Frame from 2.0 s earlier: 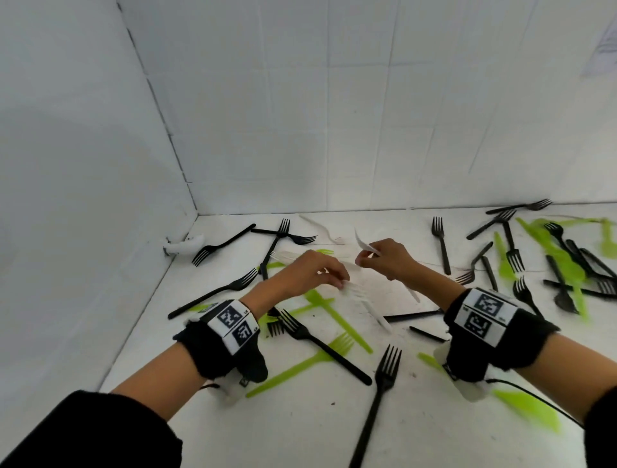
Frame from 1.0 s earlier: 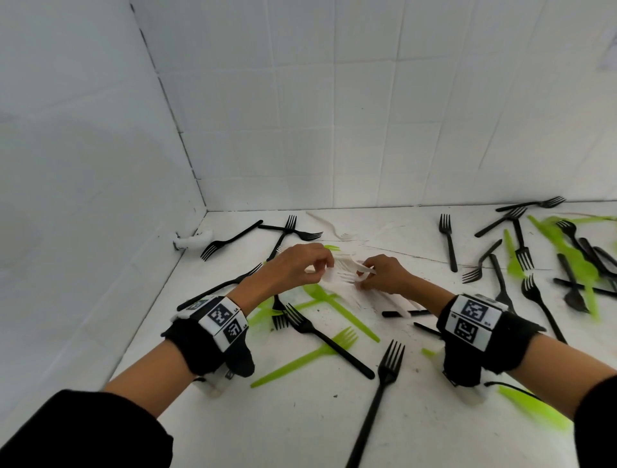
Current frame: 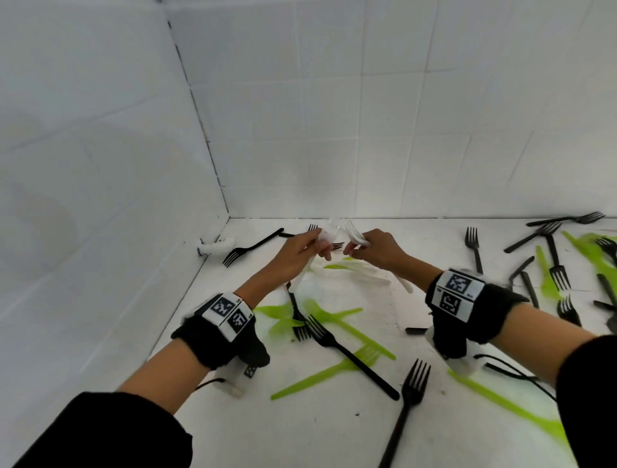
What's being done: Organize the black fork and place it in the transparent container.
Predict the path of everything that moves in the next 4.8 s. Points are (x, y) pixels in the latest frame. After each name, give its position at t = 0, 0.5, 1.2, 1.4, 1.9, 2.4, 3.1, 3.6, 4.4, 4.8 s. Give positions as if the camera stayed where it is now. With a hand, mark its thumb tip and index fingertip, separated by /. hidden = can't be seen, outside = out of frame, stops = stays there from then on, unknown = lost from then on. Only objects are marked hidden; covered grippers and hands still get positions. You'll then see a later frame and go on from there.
bunch of white plastic forks: (371, 252) (350, 252) (391, 238) (375, 251) (343, 253) (424, 230) (375, 236) (436, 247) outside outside
left hand: (325, 241)/(329, 252) (300, 240)/(296, 238) (313, 274)/(304, 262) (298, 253)/(289, 250) (271, 205)/(272, 210) (323, 192)/(326, 197) (307, 197)/(312, 190) (313, 199)/(319, 203) (616, 455)/outside outside
right hand: (351, 252)/(346, 254) (336, 256)/(341, 247) (365, 221)/(374, 232) (349, 236)/(358, 242) (333, 263)/(342, 256) (401, 205)/(407, 212) (363, 248)/(381, 235) (401, 231)/(413, 233) outside outside

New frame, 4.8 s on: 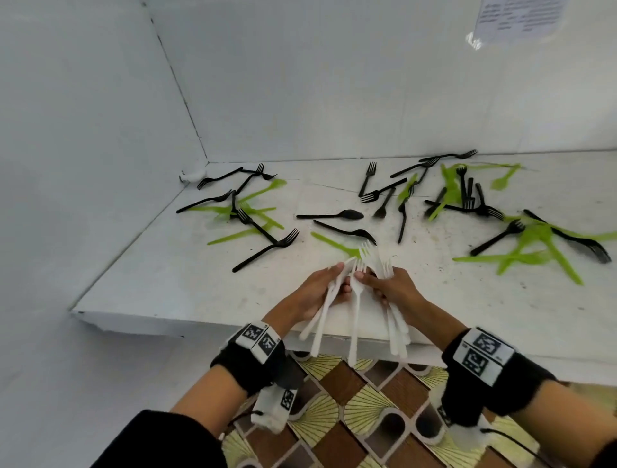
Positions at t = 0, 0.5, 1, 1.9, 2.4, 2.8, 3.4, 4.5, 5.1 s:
bunch of white plastic forks: (366, 299) (369, 305) (388, 306) (348, 299) (343, 300) (337, 300) (333, 305) (443, 310) outside
left hand: (343, 264)/(354, 272) (359, 273)/(361, 279) (336, 268)/(340, 266) (334, 256)/(340, 262) (323, 253)/(341, 267) (314, 254)/(326, 264) (322, 252)/(326, 259) (439, 266)/(443, 257) outside
right hand: (356, 273)/(370, 280) (355, 274)/(365, 281) (356, 266)/(374, 281) (362, 252)/(357, 263) (344, 265)/(334, 266) (329, 265)/(332, 271) (328, 275)/(327, 279) (437, 292)/(435, 299) outside

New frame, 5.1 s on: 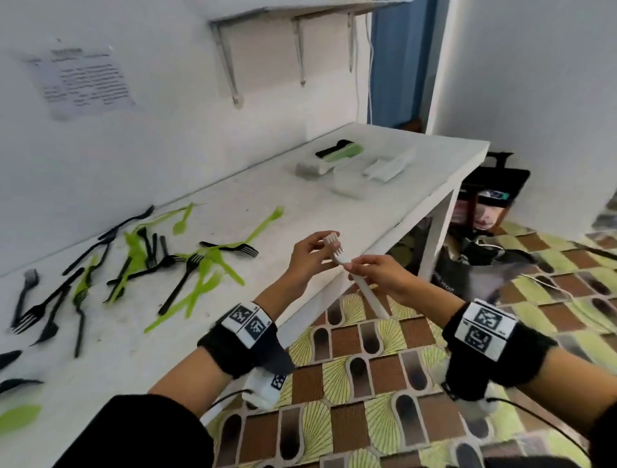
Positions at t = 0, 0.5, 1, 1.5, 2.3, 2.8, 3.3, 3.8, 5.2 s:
bunch of white plastic forks: (357, 276) (440, 217) (425, 152) (388, 137) (371, 138) (366, 153) (370, 157) (372, 163) (372, 154)
left hand: (338, 244)/(338, 235) (429, 188)/(429, 182) (419, 130)/(420, 127) (379, 115)/(378, 114) (373, 141)/(365, 144) (365, 165)/(361, 165) (367, 168)/(360, 165) (365, 165)/(362, 166) (360, 163)/(364, 163)
right hand: (345, 265)/(345, 268) (430, 206)/(431, 211) (421, 144)/(421, 147) (383, 124)/(380, 131) (373, 131)/(363, 127) (377, 150)/(371, 139) (383, 156)/(374, 143) (385, 159)/(382, 154) (388, 145)/(384, 146)

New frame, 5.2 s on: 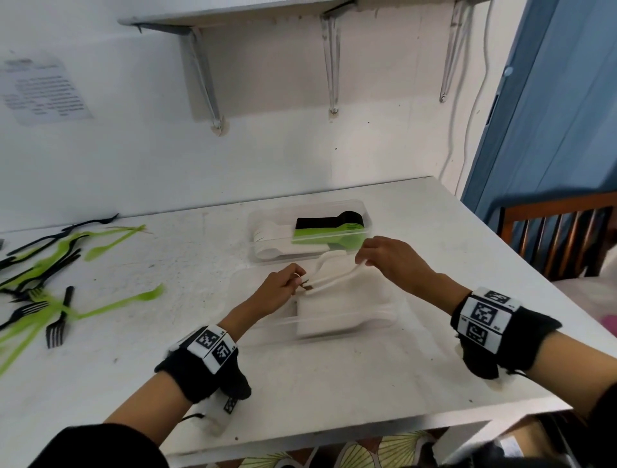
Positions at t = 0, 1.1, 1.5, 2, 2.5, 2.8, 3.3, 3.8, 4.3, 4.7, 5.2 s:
bunch of white plastic forks: (330, 269) (319, 260) (315, 262) (310, 262) (325, 267) (327, 268) (329, 264) (326, 266) (325, 258) stops
left hand: (299, 277)/(305, 279) (313, 290)/(307, 278) (304, 284)/(302, 283) (300, 280)/(299, 280) (309, 283)/(307, 288) (312, 286)/(309, 292) (319, 285)/(313, 288) (316, 283)/(308, 286) (321, 281)/(320, 275) (316, 286)/(314, 279) (313, 281)/(311, 277)
right hand: (376, 265)/(360, 266) (349, 267)/(344, 263) (345, 263)/(339, 257) (368, 265)/(366, 259) (373, 284)/(367, 278) (372, 272)/(361, 270) (371, 267)/(358, 263) (369, 265)/(358, 263) (364, 264)/(358, 261) (355, 262)/(349, 260) (352, 264)/(352, 259)

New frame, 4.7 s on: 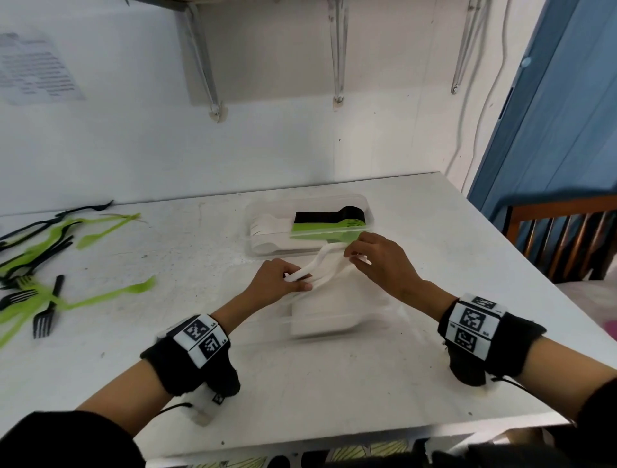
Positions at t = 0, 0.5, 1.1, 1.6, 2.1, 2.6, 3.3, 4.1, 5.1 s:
bunch of white plastic forks: (317, 261) (319, 259) (306, 256) (331, 255) (338, 264) (335, 264) (332, 255) (316, 248) (308, 269)
left hand: (312, 285)/(310, 277) (310, 279)/(308, 275) (296, 275)/(298, 271) (313, 265)/(310, 266) (313, 272)/(314, 275) (317, 275)/(313, 276) (320, 273)/(316, 271) (307, 246)/(315, 254) (314, 270)/(319, 269)
right hand: (354, 262)/(348, 259) (351, 263)/(351, 258) (351, 283)/(354, 262) (349, 289)/(348, 264) (361, 275)/(361, 272) (361, 258)/(362, 251) (353, 252)/(355, 238) (318, 244)/(319, 235) (321, 262)/(317, 266)

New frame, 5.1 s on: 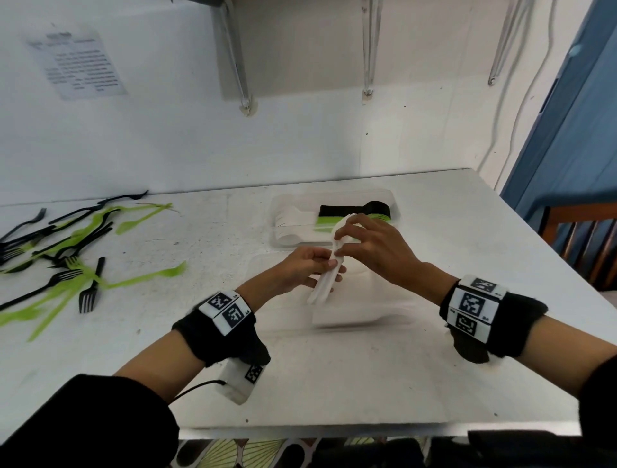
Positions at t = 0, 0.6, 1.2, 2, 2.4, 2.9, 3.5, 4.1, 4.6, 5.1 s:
bunch of white plastic forks: (333, 261) (315, 233) (352, 272) (350, 271) (349, 264) (351, 263) (338, 234) (333, 236) (303, 280) (307, 277)
left hand: (338, 262)/(344, 261) (307, 256)/(310, 257) (333, 282)/(338, 275) (330, 281)/(335, 271) (329, 277)/(329, 274) (332, 275)/(338, 269) (334, 249)/(341, 252) (311, 246)/(291, 209) (296, 285)/(298, 268) (283, 273)/(282, 265)
right hand: (346, 254)/(342, 258) (367, 268)/(363, 265) (377, 252)/(367, 254) (388, 261)/(375, 269) (387, 253)/(371, 253) (393, 255)/(373, 254) (339, 243)/(338, 237) (326, 237)/(329, 231) (307, 284)/(306, 273) (332, 273)/(327, 269)

